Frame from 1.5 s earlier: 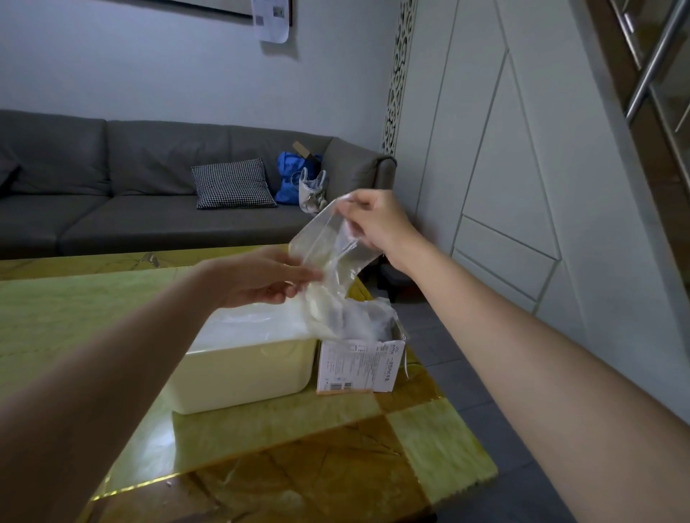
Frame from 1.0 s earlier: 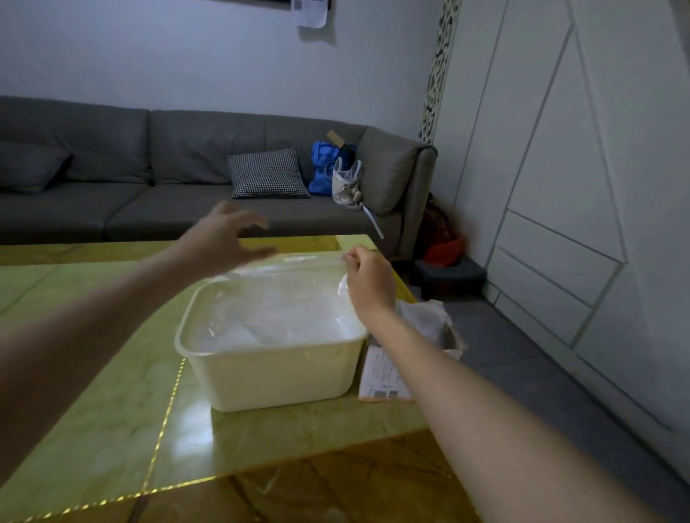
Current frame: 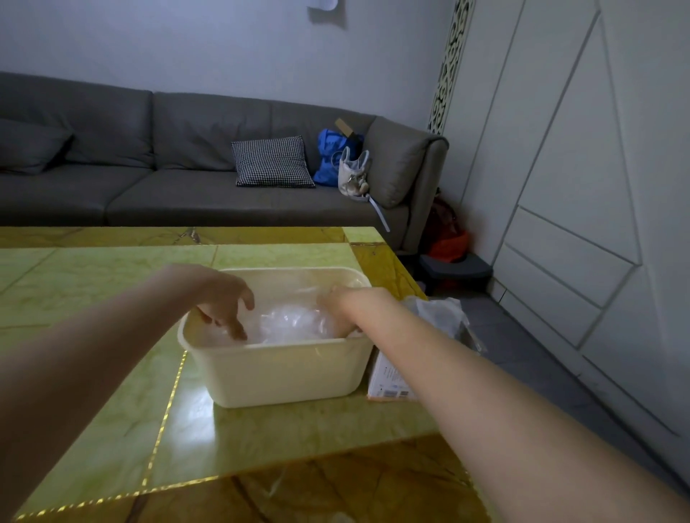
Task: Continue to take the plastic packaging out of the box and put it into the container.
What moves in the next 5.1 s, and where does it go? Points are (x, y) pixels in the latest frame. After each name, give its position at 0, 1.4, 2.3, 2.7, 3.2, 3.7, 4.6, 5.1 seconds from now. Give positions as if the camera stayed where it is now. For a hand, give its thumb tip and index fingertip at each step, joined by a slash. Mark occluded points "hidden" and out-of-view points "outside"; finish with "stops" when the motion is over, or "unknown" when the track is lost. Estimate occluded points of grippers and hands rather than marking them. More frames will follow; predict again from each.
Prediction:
clear plastic glove: hidden (464, 276) (429, 251) (390, 241) (389, 254) (377, 250) (323, 300) (295, 324)
left hand: (242, 341)/(249, 306) (423, 327)/(414, 324) (437, 242)/(422, 234) (373, 227)/(372, 243) (316, 218)/(314, 234) (349, 221)/(348, 225) (276, 332)/(294, 285) (274, 337)/(272, 312)
right hand: (334, 332)/(328, 310) (500, 218)/(475, 230) (447, 201)/(430, 225) (439, 244)/(452, 239) (475, 233)/(478, 217) (421, 225)/(421, 217) (346, 266)/(351, 253) (317, 341)/(317, 295)

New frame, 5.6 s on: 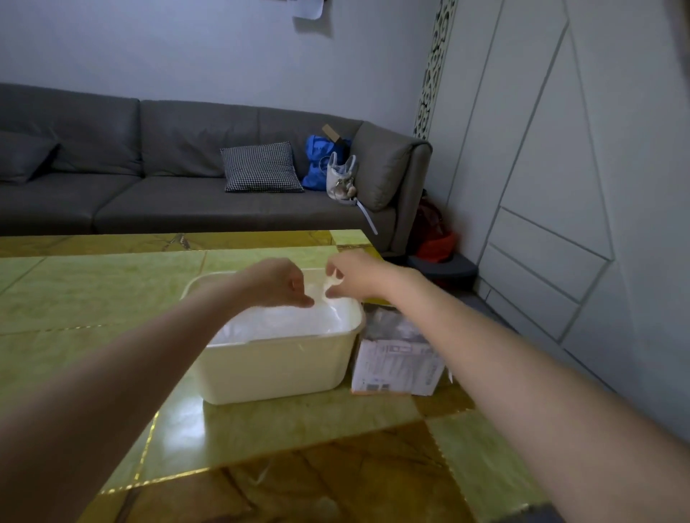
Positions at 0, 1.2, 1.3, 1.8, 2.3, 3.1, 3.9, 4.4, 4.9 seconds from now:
clear plastic glove: hidden (422, 244) (409, 247) (384, 261) (381, 272) (275, 284) (284, 315) (275, 316) (275, 316)
left hand: (314, 304)/(303, 301) (391, 244)/(386, 233) (378, 238)/(382, 241) (344, 241)/(348, 246) (339, 224)/(324, 210) (242, 205)/(220, 192) (261, 328)/(267, 307) (300, 260)/(298, 259) (397, 339)/(398, 334)
right hand: (323, 294)/(327, 278) (425, 253)/(422, 257) (417, 266)/(416, 273) (375, 298)/(375, 269) (404, 226)/(406, 233) (329, 241)/(332, 254) (308, 336)/(311, 309) (312, 294)/(316, 284) (404, 341)/(406, 340)

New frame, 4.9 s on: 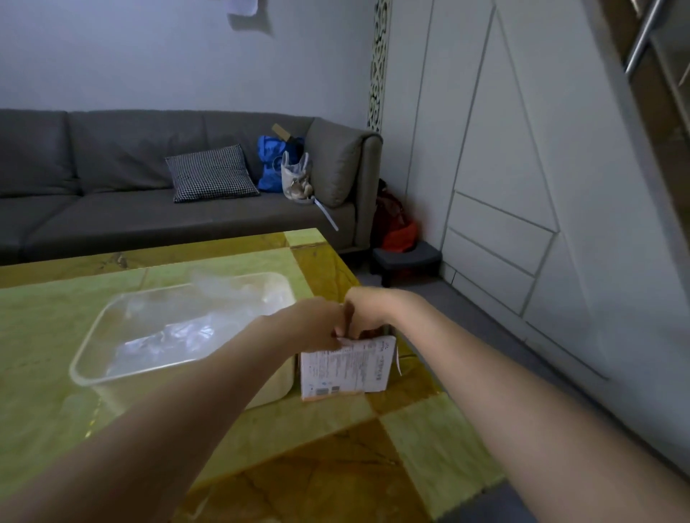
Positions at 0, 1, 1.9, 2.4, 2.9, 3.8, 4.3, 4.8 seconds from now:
clear plastic glove: hidden (311, 231) (314, 262) (274, 268) (209, 318) (201, 333) (164, 324) (164, 324)
left hand: (339, 339)/(343, 332) (303, 230)/(312, 243) (276, 226)/(287, 234) (263, 242)/(262, 261) (194, 332)/(213, 263) (172, 332)/(175, 316) (308, 324)/(319, 311) (318, 336)/(323, 322)
right hand: (348, 339)/(351, 337) (352, 200)/(369, 189) (317, 225)/(309, 230) (297, 198)/(298, 212) (255, 269)/(253, 282) (252, 337)/(246, 311) (319, 334)/(335, 341) (329, 301)/(332, 299)

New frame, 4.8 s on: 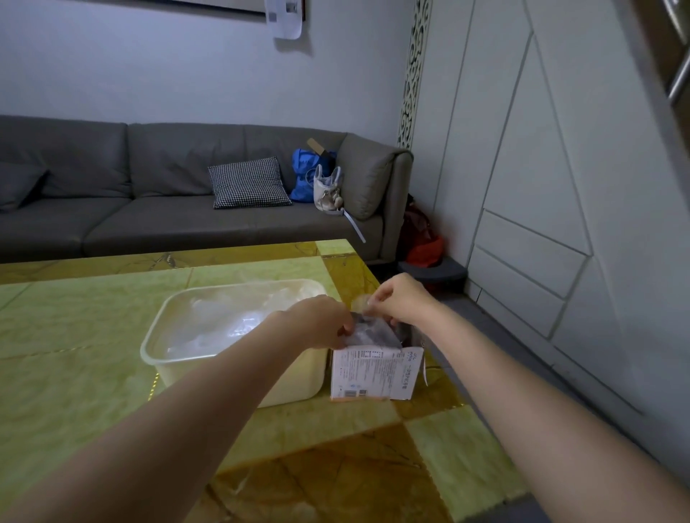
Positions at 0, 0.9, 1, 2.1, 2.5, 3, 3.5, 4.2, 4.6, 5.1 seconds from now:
clear plastic glove: (370, 327) (342, 271) (340, 266) (225, 320) (257, 315) (239, 325) (234, 325) (234, 325) hidden hidden
clear plastic glove: hidden hidden hidden hidden hidden hidden hidden (364, 300) (342, 260) (331, 249)
left hand: (352, 339)/(356, 327) (333, 259)/(332, 261) (325, 257)/(324, 259) (282, 283)/(289, 244) (255, 346)/(271, 297) (207, 360)/(228, 311) (295, 300)/(309, 284) (351, 352)/(356, 344) (336, 254)/(322, 233) (324, 243)/(325, 251)
right hand: (363, 308)/(366, 306) (348, 221)/(360, 207) (325, 292)/(329, 254) (303, 271)/(300, 281) (305, 268)/(300, 264) (304, 334)/(291, 320) (338, 294)/(337, 297) (367, 274)/(370, 273) (374, 240)/(363, 232) (343, 242)/(340, 250)

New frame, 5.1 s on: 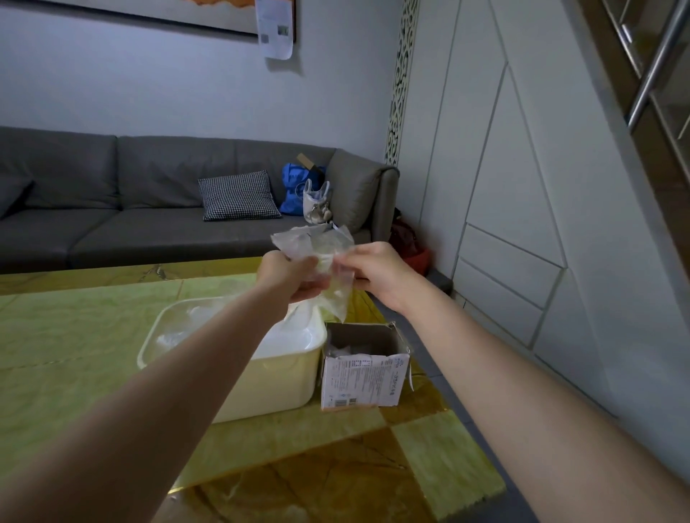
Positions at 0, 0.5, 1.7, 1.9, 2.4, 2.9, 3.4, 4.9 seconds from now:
clear plastic glove: (321, 262) (283, 274) (243, 338) (238, 337) (241, 333) (203, 332) (203, 332) hidden
left hand: (315, 257)/(316, 265) (220, 245)/(218, 252) (216, 332)/(218, 330) (254, 287)/(265, 272) (228, 365)/(237, 307) (219, 330)/(214, 312) (328, 356)/(339, 334) (318, 274)/(314, 287)
right hand: (333, 256)/(329, 264) (346, 236)/(340, 246) (279, 351)/(277, 318) (281, 326)/(282, 302) (278, 355)/(268, 314) (285, 354)/(280, 319) (336, 361)/(345, 363) (328, 271)/(328, 266)

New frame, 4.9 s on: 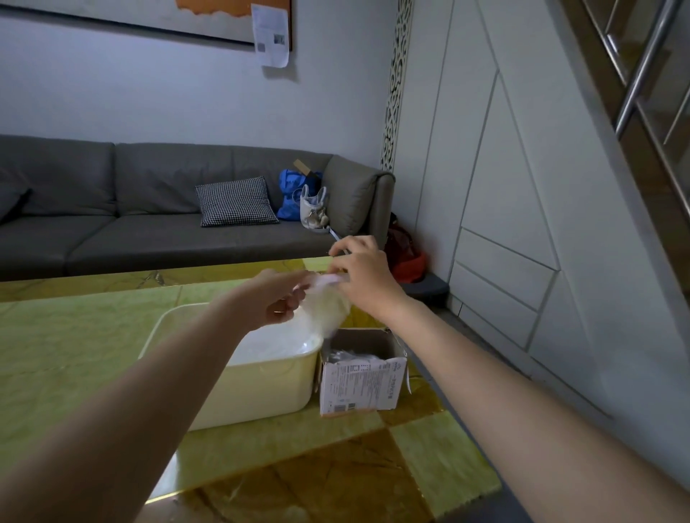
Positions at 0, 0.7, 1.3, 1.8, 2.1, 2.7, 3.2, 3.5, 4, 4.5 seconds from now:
clear plastic glove: (323, 299) (317, 280) (226, 306) (248, 327) (234, 333) (238, 331) (238, 331) hidden hidden hidden
clear plastic glove: hidden hidden hidden hidden hidden hidden (354, 352) (360, 327) (321, 302) (321, 293)
left hand: (317, 278)/(312, 290) (298, 273)/(299, 277) (224, 248)/(225, 229) (218, 366)/(244, 324) (216, 369)/(243, 332) (299, 316)/(307, 310) (329, 369)/(333, 361) (344, 302)/(339, 282) (316, 282)/(312, 290) (300, 282)/(290, 301)
right hand: (325, 275)/(326, 270) (324, 264)/(335, 276) (289, 275)/(289, 293) (273, 285)/(269, 274) (284, 355)/(277, 342) (329, 326)/(340, 329) (338, 344)/(348, 338) (344, 279)/(359, 276) (308, 317)/(313, 292) (361, 257)/(352, 270)

